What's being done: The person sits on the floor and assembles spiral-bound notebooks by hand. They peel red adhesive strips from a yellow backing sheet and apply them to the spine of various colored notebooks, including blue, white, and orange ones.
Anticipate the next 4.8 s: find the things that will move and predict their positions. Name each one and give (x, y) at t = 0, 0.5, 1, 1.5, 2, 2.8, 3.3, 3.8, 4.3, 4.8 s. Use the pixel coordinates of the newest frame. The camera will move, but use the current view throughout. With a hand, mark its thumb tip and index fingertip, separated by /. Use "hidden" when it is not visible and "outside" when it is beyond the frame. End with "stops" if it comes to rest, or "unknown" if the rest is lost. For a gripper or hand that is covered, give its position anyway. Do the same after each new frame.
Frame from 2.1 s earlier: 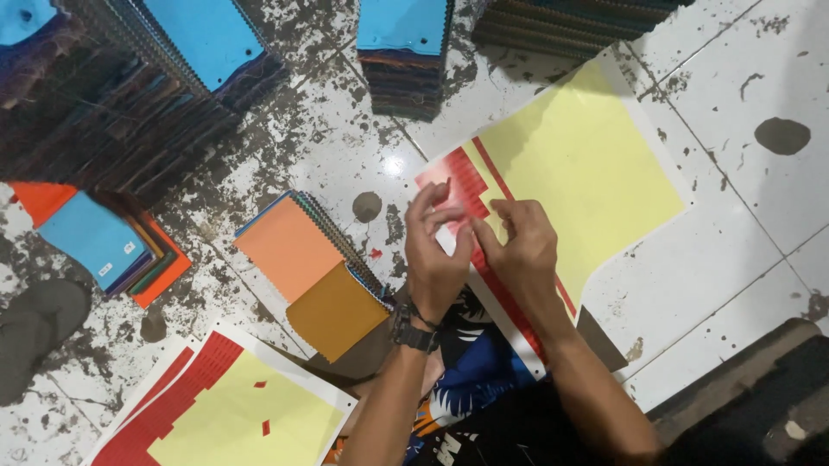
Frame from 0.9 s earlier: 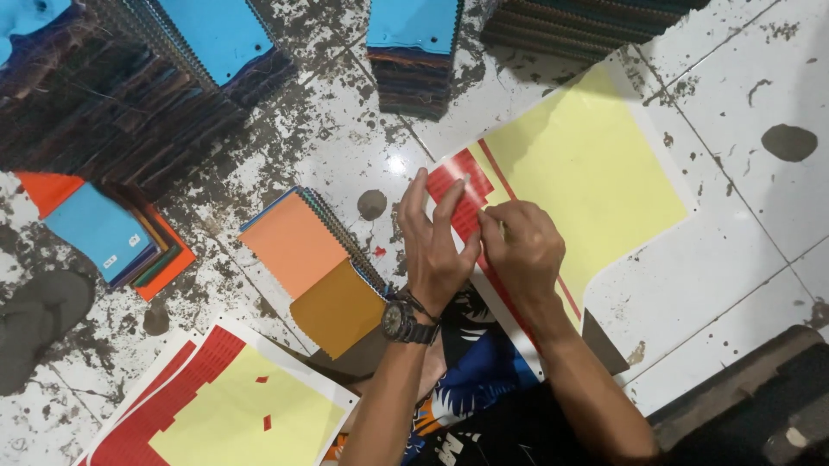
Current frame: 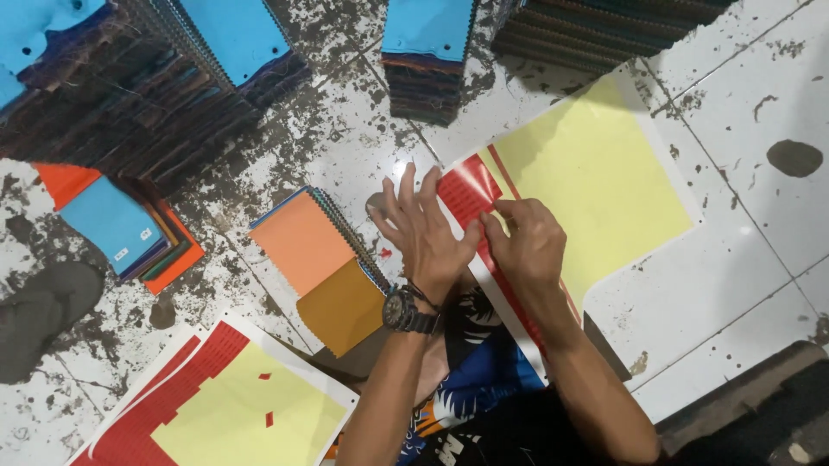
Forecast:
multicolored swatch booklet: (324, 269) (324, 269) (324, 269) (324, 269) (338, 269) (350, 260) (343, 264) (346, 264) (349, 260) (351, 257)
small red sticker: hidden (417, 290) (337, 283) (266, 277) (263, 238) (270, 226) hidden hidden hidden hidden
small red sticker: hidden (403, 195) (265, 271) hidden hidden hidden (248, 248) (273, 231) (271, 226) (273, 223)
left hand: (474, 224)/(436, 170) (349, 224)/(337, 189) (201, 282)/(268, 266) (212, 286)/(261, 276) (254, 271)/(255, 257) (275, 263)/(272, 239) (249, 275)/(224, 243) (249, 269)/(230, 234) (261, 257)/(269, 241) (241, 278)/(227, 245)
right hand: (483, 213)/(498, 208) (421, 284)/(427, 273) (300, 257)/(293, 250) (281, 273)/(279, 272) (273, 242)/(283, 240) (295, 214)/(292, 215) (299, 250)/(295, 249) (286, 238)/(291, 237) (289, 228)/(298, 225) (290, 215)/(293, 216)

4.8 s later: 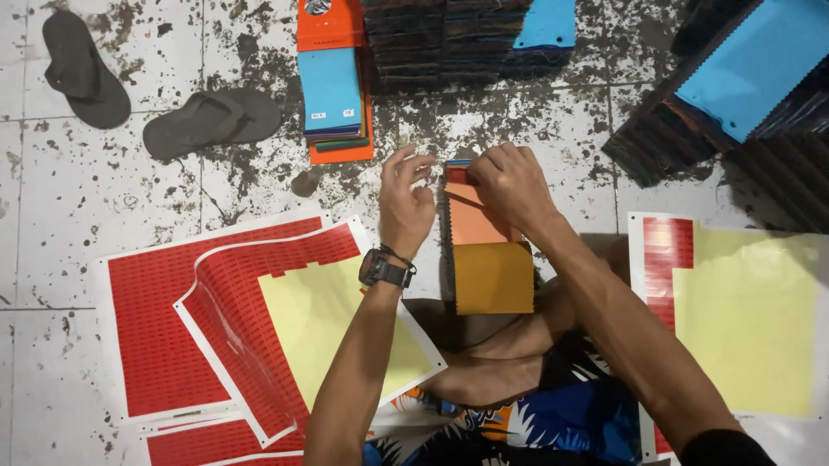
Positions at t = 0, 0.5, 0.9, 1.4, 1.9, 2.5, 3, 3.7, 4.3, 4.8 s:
small red sticker: hidden (438, 179) (460, 175) (455, 168) (455, 169) hidden hidden hidden hidden hidden
small red sticker: hidden hidden hidden hidden hidden (432, 210) hidden hidden (431, 204) (444, 189)
left hand: (417, 194)/(431, 161) (420, 184)/(436, 156) (432, 187)/(447, 154) (431, 186)/(450, 179) (432, 186)/(450, 174) (429, 185)/(432, 152) (434, 185)/(441, 157) (439, 188)/(454, 176) (433, 170)/(437, 148) (425, 163)/(425, 153)
right hand: (474, 171)/(477, 173) (467, 206)/(463, 183) (474, 183)/(468, 183) (467, 175)/(472, 177) (470, 174)/(475, 171) (464, 197)/(463, 187) (465, 191)/(466, 192) (464, 184)/(471, 181) (470, 205)/(475, 201) (466, 200)/(464, 203)

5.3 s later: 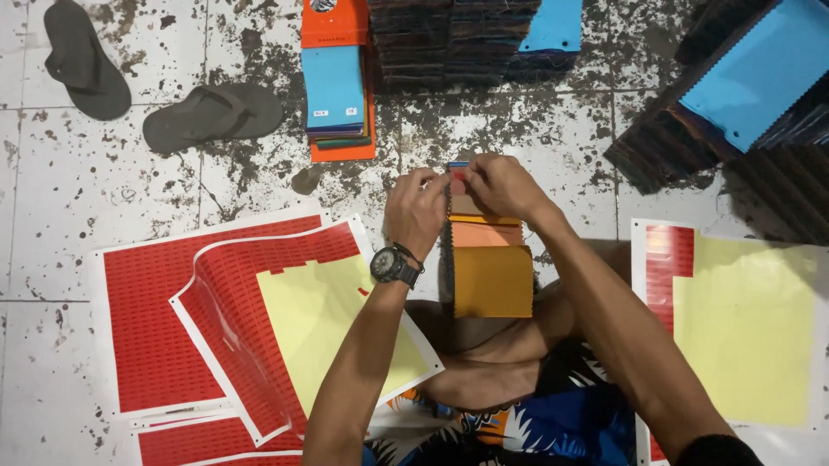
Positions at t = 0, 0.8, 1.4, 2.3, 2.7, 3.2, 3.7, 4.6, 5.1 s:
left hand: (433, 189)/(446, 180) (433, 187)/(445, 170) (436, 156)/(441, 148) (423, 161)/(429, 154) (440, 186)/(449, 179) (446, 188)/(454, 178) (428, 190)/(444, 171) (426, 193)/(449, 183) (433, 196)/(457, 185)
right hand: (466, 181)/(471, 188) (472, 172)/(478, 174) (477, 191)/(482, 191) (473, 191)/(473, 189) (467, 180)/(470, 184) (481, 176)/(480, 167) (482, 201)/(490, 196) (485, 210)/(477, 180) (502, 268)/(497, 265)

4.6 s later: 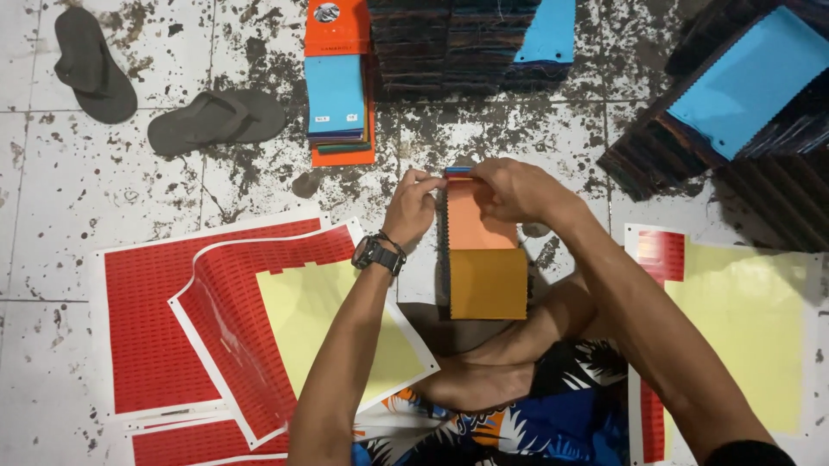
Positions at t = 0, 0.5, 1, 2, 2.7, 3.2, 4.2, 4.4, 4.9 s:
yellow backing sheet with red stickers: (720, 337) (720, 337) (720, 337) (771, 343) (761, 346) (761, 347) (776, 347) (774, 346) (784, 348)
multicolored swatch booklet: (486, 245) (480, 245) (478, 242) (505, 239) stops
left hand: (424, 198)/(447, 189) (431, 200)/(454, 191) (430, 204)/(451, 187) (638, 315)/(656, 281) (643, 324)/(663, 292) (659, 306)/(657, 295) (670, 293)/(667, 253) (671, 296)/(698, 255) (683, 302)/(676, 236)
right hand: (481, 214)/(474, 186) (497, 270)/(492, 267) (475, 314)/(478, 300) (681, 308)/(678, 293) (662, 309)/(672, 305) (668, 314)/(676, 298) (661, 295)/(677, 291) (652, 294)/(666, 292) (679, 307)/(674, 293)

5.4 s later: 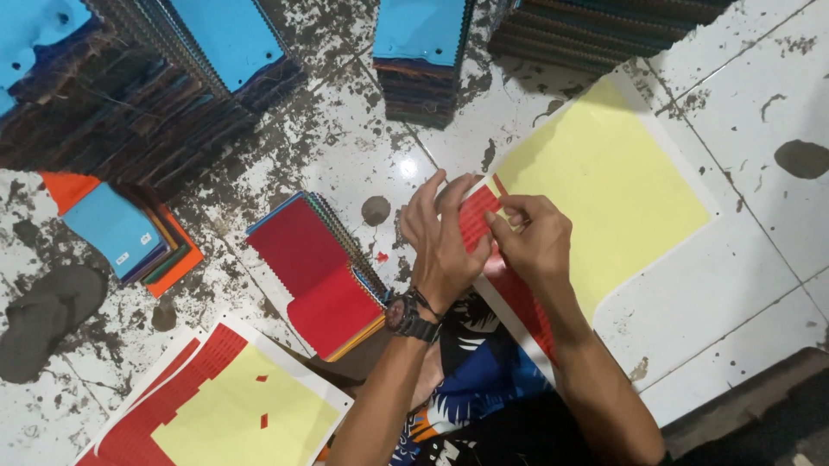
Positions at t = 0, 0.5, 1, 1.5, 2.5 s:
left hand: (485, 233)/(468, 177) (487, 232)/(444, 179) (490, 228)/(472, 176) (481, 231)/(458, 174) (472, 213)/(423, 170)
right hand: (490, 216)/(505, 201) (495, 229)/(495, 213) (513, 221)/(520, 202) (488, 214)/(494, 205) (496, 232)/(486, 213)

